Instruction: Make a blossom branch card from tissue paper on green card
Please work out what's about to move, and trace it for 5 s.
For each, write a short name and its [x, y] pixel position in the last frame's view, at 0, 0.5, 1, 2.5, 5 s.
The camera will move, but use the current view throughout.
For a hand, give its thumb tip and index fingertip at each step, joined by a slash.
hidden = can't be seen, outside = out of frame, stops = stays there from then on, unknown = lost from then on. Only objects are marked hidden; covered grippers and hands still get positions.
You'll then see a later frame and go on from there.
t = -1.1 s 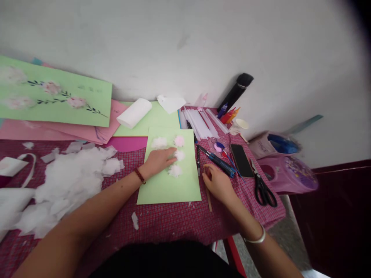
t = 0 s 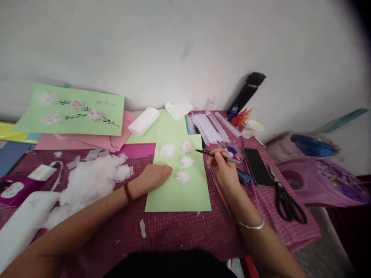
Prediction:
dotted black brush pen with grey end: [219, 156] [210, 162] [209, 155] [206, 156] [215, 146]
right hand: [216, 153]/[212, 155] [208, 158]/[207, 160] [208, 153]/[205, 154] [205, 153]/[202, 155] [211, 144]/[209, 147]

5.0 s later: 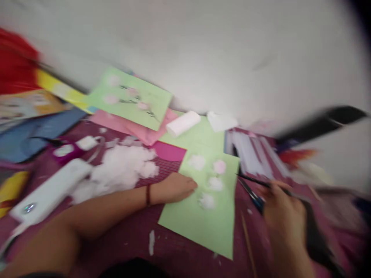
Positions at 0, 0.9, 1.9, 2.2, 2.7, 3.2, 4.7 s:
dotted black brush pen with grey end: [264, 184] [263, 203] [246, 216] [241, 213] [240, 212] [238, 213] [219, 242]
left hand: [192, 191]/[191, 192] [194, 193]/[195, 192] [190, 199]/[209, 206] [191, 199]/[210, 207] [192, 200]/[209, 208] [192, 203]/[207, 211] [175, 245]/[183, 235]
right hand: [261, 180]/[254, 182] [257, 198]/[254, 197] [238, 209]/[235, 209] [235, 209]/[232, 207] [233, 208]/[231, 206] [231, 207]/[227, 209] [214, 237]/[213, 234]

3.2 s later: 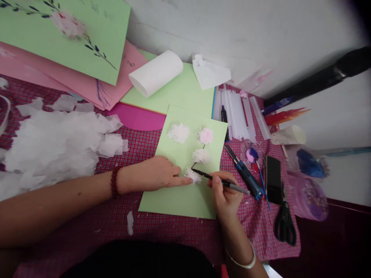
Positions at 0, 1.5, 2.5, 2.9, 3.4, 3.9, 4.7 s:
dotted black brush pen with grey end: [221, 181] [200, 210] [204, 212] [204, 209] [202, 212] [190, 222] [212, 216]
left hand: [172, 176]/[189, 181] [155, 218]/[163, 207] [150, 212]/[161, 209] [150, 216]/[162, 214] [145, 192]/[156, 181] [145, 190]/[156, 181] [146, 188]/[150, 186]
right hand: [214, 176]/[210, 178] [196, 207]/[194, 204] [199, 207]/[198, 204] [199, 203]/[198, 201] [198, 206]/[197, 204] [183, 216]/[181, 216] [211, 211]/[207, 208]

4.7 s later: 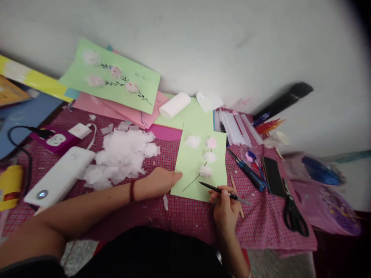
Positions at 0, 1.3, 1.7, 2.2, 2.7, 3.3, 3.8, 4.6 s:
dotted black brush pen with grey end: [224, 192] [210, 151] [213, 156] [219, 162] [220, 161] [232, 157] [238, 163] [237, 149]
right hand: [222, 188]/[219, 188] [210, 149]/[208, 150] [212, 153]/[209, 156] [217, 158]/[216, 164] [221, 158]/[219, 162] [232, 157]/[232, 156] [238, 160]/[236, 161] [239, 147]/[238, 148]

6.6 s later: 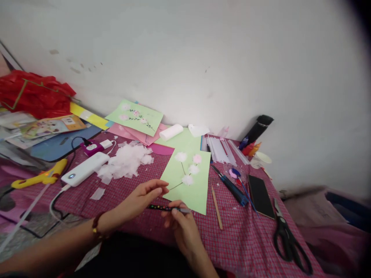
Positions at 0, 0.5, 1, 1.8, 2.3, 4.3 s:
dotted black brush pen with grey end: [169, 208] [180, 207] [240, 158] hidden hidden hidden
black marker with blue tip: [209, 149] [209, 149] [209, 149] [209, 149] hidden [256, 166]
left hand: [163, 189]/[168, 186] [175, 190]/[175, 195] [164, 155]/[163, 154] [178, 161]/[174, 162] [179, 154]/[176, 155] unknown
right hand: [174, 208]/[172, 206] [181, 203]/[178, 205] [236, 161]/[234, 157] [206, 200]/[202, 191] [203, 201]/[199, 192] [256, 163]/[244, 161]

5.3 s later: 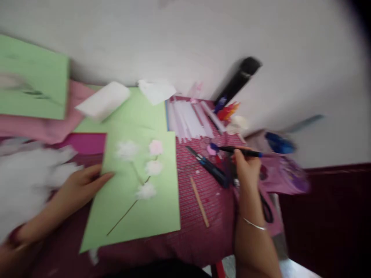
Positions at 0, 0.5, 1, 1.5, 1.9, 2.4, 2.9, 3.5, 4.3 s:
green card with tissue blossoms: hidden [136, 185] [131, 190] stops
black marker with blue tip: [238, 151] [239, 150] [237, 150] [227, 154] [183, 163] [181, 161] stops
right hand: [237, 152]/[238, 150] [235, 149]/[236, 148] [244, 147]/[240, 151] [240, 151]/[237, 155] [191, 159]/[190, 160] [184, 158]/[187, 162] stops

